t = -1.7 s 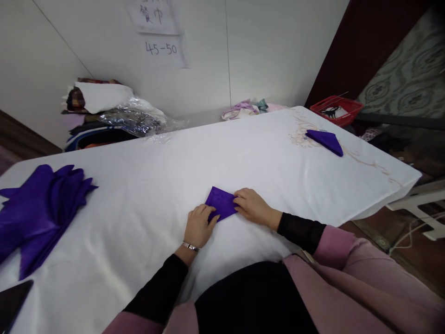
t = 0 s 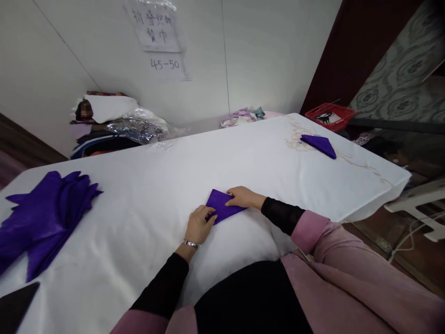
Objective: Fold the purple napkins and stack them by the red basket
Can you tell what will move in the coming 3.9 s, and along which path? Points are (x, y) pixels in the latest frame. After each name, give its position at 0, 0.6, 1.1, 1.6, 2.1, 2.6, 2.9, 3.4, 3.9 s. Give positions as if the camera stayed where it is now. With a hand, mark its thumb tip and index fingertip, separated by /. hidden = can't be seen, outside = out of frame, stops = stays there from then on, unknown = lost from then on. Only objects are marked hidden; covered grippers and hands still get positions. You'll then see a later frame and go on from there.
small folded purple napkin: (222, 206) (222, 212) (227, 211) (218, 194) (238, 200) (241, 212) (235, 204) (236, 197) (237, 196)
left hand: (215, 215)/(216, 212) (215, 215)/(206, 192) (227, 212)/(229, 206) (221, 196)/(218, 189) (236, 201)/(234, 195) (237, 202)/(239, 199) (229, 197)/(228, 195) (229, 193)/(228, 189) (230, 192)/(229, 188)
right hand: (226, 204)/(227, 197) (228, 211)/(225, 205) (234, 205)/(229, 201) (242, 187)/(240, 185) (244, 200)/(243, 194) (246, 211)/(237, 205) (249, 195)/(246, 186) (248, 198)/(240, 196) (248, 199)/(248, 192)

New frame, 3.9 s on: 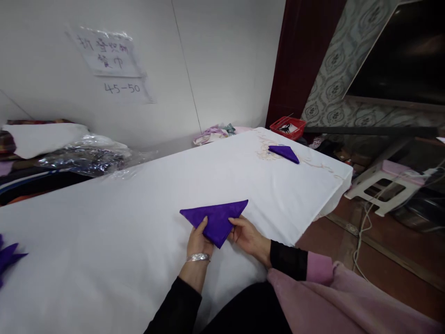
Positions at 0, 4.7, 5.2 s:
small folded purple napkin: (216, 220) (279, 156) (279, 156)
left hand: (209, 217)/(206, 212) (222, 221)/(222, 219) (216, 228)/(216, 230)
right hand: (228, 221)/(228, 212) (275, 175)/(277, 169) (226, 249)/(212, 237)

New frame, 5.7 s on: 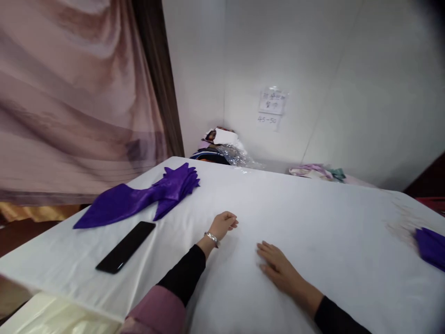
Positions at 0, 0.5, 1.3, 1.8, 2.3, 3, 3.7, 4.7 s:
large purple cloth napkin: (174, 187) (175, 185) (181, 180) (256, 225) (276, 224) (287, 227) (288, 225) (294, 228)
left hand: (236, 218)/(236, 220) (184, 192)/(180, 186) (176, 174)/(181, 175) (295, 254)/(300, 251) (283, 260)/(298, 244) (268, 240)/(273, 230) (266, 238)/(270, 239) (268, 242)/(272, 240)
right hand: (262, 267)/(256, 251) (263, 270)/(255, 255) (261, 267)/(254, 254) (287, 236)/(281, 227) (297, 236)/(285, 232) (326, 236)/(321, 230) (332, 248)/(326, 245) (394, 285)/(393, 271)

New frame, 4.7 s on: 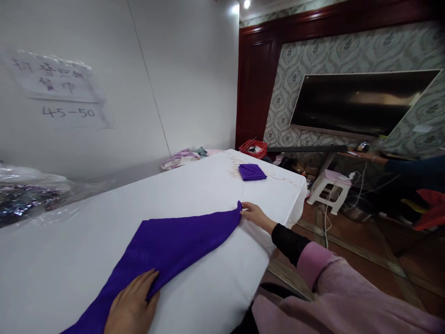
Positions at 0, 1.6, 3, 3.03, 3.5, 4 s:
large purple cloth napkin: (161, 249) (173, 261) (201, 262) (200, 262) (197, 256) (86, 98)
left hand: (151, 286)/(160, 273) (135, 294)/(147, 282) (147, 306)/(152, 295) (142, 309)/(149, 298) (86, 325)/(93, 321) unknown
right hand: (241, 213)/(239, 205) (197, 238)/(187, 226) (239, 261)/(238, 261) (241, 258)/(242, 259) (240, 226)/(241, 227) (225, 93)/(223, 89)

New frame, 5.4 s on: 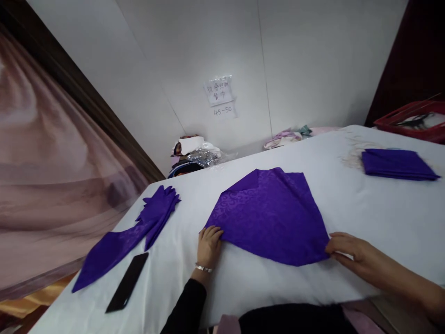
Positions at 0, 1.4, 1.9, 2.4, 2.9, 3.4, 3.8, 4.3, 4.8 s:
large purple cloth napkin: (268, 215) (262, 232) (256, 225) (249, 220) (243, 213) (243, 213) (243, 213) (243, 212) (242, 208)
left hand: (216, 239)/(223, 231) (247, 201)/(249, 197) (242, 195)/(243, 194) (227, 212)/(236, 221) (211, 217)/(211, 224) (206, 218)/(207, 225) (205, 218)/(205, 224) stops

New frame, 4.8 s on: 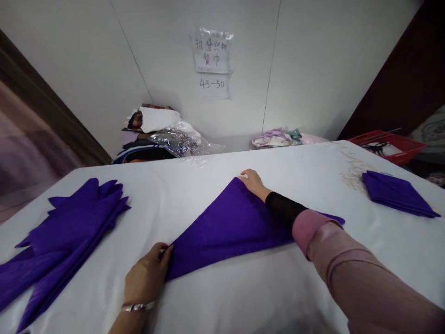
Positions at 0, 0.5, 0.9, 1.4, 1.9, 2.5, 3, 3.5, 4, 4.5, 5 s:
large purple cloth napkin: (229, 228) (235, 217) stops
left hand: (171, 246)/(168, 250) (235, 251)/(233, 232) (243, 251)/(236, 228) (242, 249)/(234, 225) stops
right hand: (240, 179)/(240, 177) (247, 268)/(242, 234) (247, 265)/(244, 231) (276, 266)/(269, 230) (304, 255)/(301, 226) (324, 244)/(322, 222) (330, 239)/(328, 220) (337, 221)/(332, 222) (337, 220)/(333, 219) (344, 220)/(338, 217) (311, 237)/(301, 218)

